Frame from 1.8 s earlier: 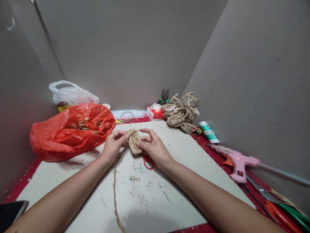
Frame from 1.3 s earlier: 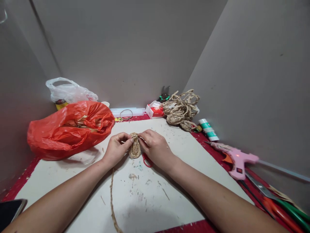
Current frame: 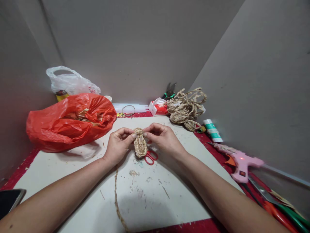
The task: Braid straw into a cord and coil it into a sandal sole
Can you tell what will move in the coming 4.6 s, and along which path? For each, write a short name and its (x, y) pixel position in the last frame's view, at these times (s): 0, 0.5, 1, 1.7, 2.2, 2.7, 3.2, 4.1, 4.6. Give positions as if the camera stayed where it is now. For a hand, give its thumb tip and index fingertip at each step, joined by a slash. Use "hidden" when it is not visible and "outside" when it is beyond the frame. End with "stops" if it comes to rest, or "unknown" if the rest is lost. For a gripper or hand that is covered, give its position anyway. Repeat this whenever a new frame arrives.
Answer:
braided straw cord: (116, 191) (117, 187) (120, 186) (122, 184) (124, 183) (124, 184) (124, 185) (123, 186) (124, 188)
left hand: (138, 135)/(135, 135) (135, 133)/(136, 132) (133, 135)/(134, 136) (135, 132)/(132, 131) (135, 133)/(132, 132) (132, 134)/(132, 134) (131, 133)/(130, 133) (133, 134)/(129, 134) (136, 134)/(130, 136)

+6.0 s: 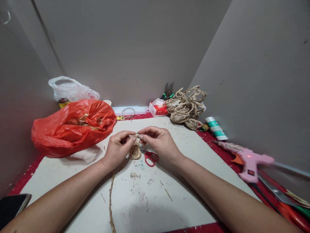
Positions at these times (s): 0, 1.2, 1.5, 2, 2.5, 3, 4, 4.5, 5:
braided straw cord: (110, 191) (110, 190) (111, 191) (108, 196) (108, 198) (107, 201) stops
left hand: (135, 138)/(137, 136) (139, 137)/(135, 140) (135, 134)/(131, 137) (137, 140)/(136, 145) (138, 136)/(134, 140) (139, 145)/(138, 148) (135, 142)/(135, 147) (142, 143)/(137, 145) (137, 144)/(140, 145)
right hand: (138, 136)/(138, 135) (139, 132)/(143, 139) (136, 135)/(140, 144) (141, 142)/(141, 148) (140, 140)/(141, 145) (144, 143)/(144, 148) (139, 145)/(141, 150) (141, 144)/(145, 147) (140, 145)/(145, 145)

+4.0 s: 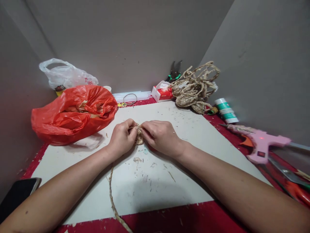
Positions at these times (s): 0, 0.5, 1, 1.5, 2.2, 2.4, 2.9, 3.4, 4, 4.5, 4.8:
coiled straw sandal sole: (139, 137) (139, 137) (139, 137) (139, 137) (139, 137) (139, 137) (139, 137) (139, 137) (140, 128) (135, 128) (135, 130)
braided straw cord: (110, 184) (109, 183) (109, 184) (110, 182) (110, 180) (109, 181) (118, 170) (116, 175) (119, 167) stops
left hand: (137, 128)/(137, 132) (144, 128)/(139, 131) (139, 129)/(143, 130) (140, 126)/(139, 129) (140, 125)/(138, 128) (141, 126)/(138, 129) (131, 122)/(134, 123) (128, 127)/(130, 130) (133, 121)/(131, 122) (129, 122)/(131, 124) (130, 125)/(132, 127)
right hand: (141, 131)/(143, 136) (143, 129)/(148, 132) (142, 130)/(148, 130) (141, 126)/(143, 132) (140, 128)/(136, 130) (141, 130)/(140, 135) (146, 119)/(146, 124) (143, 127)/(140, 130) (143, 118)/(144, 122) (141, 123)/(143, 125) (141, 126)/(142, 129)

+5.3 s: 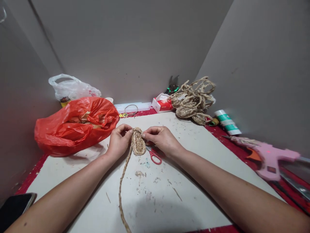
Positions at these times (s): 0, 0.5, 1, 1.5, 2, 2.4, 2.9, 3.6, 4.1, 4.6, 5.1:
coiled straw sandal sole: (138, 142) (143, 137) (141, 138) (140, 137) (138, 136) (139, 137) (141, 137) stops
braided straw cord: (121, 183) (121, 183) (125, 182) (125, 183) (125, 182) (125, 182) (126, 183) (126, 184) (127, 184) stops
left hand: (134, 131)/(133, 132) (138, 135)/(135, 134) (135, 131)/(131, 130) (134, 131)/(133, 130) (133, 129)/(130, 128) stops
right hand: (140, 136)/(143, 138) (144, 132)/(146, 133) (144, 130)/(148, 132) (143, 130)/(145, 131) (143, 129)/(143, 130) (141, 131)/(148, 135) (142, 131)/(148, 134) (143, 130)/(145, 129) stops

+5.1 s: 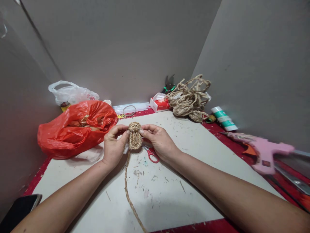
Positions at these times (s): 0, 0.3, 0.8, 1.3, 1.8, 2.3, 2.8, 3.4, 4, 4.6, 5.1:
coiled straw sandal sole: (135, 136) (135, 136) (135, 137) (135, 136) (138, 131) (142, 125) (142, 125) (143, 125) (143, 125) (142, 125) (144, 122)
braided straw cord: (126, 184) (126, 185) (127, 186) (127, 185) (129, 180) (132, 179) (133, 179) (137, 181) (138, 181) (146, 183) (143, 179)
left hand: (130, 131)/(128, 129) (129, 131)/(129, 129) (130, 132)/(130, 129) (131, 132)/(129, 128) (130, 130)/(130, 124) (135, 131)/(133, 127) (136, 135)/(137, 137) (135, 133)/(139, 135) (135, 132)/(138, 134) (144, 136)/(140, 132) (134, 134)/(133, 134)
right hand: (138, 131)/(140, 130) (138, 132)/(139, 131) (138, 133)/(140, 132) (138, 133)/(141, 131) (141, 127)/(143, 127) (146, 122)/(147, 122) (147, 122)/(149, 122) (148, 122)/(152, 123) (149, 122)/(151, 124) (148, 123)/(151, 124) (150, 120)/(153, 121)

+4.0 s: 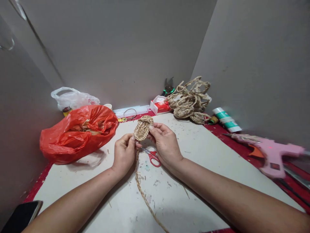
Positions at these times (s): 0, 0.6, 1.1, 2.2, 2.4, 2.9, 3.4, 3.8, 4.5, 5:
coiled straw sandal sole: (143, 129) (142, 128) (144, 126) (137, 136) (137, 136) (135, 138) (135, 137) (134, 136) (135, 137) (135, 139)
braided straw cord: (139, 186) (148, 189) (145, 184) (146, 188) (147, 188) (148, 188) (146, 187) (144, 187) (144, 194) (147, 197)
left hand: (136, 136)/(139, 137) (145, 139)/(141, 135) (135, 138)/(133, 137) (128, 136)/(131, 131) (128, 135)/(131, 129) (129, 134)/(130, 130) (129, 133)/(131, 128) (128, 132)/(130, 128) (130, 134)/(129, 131) (131, 135)/(128, 133)
right hand: (148, 125)/(152, 127) (148, 126)/(151, 127) (150, 123)/(153, 124) (140, 130)/(143, 130) (141, 130)/(145, 127) (139, 134)/(143, 134) (140, 133)/(144, 132) (140, 132)/(144, 130) (139, 133)/(144, 130) (140, 135)/(142, 135)

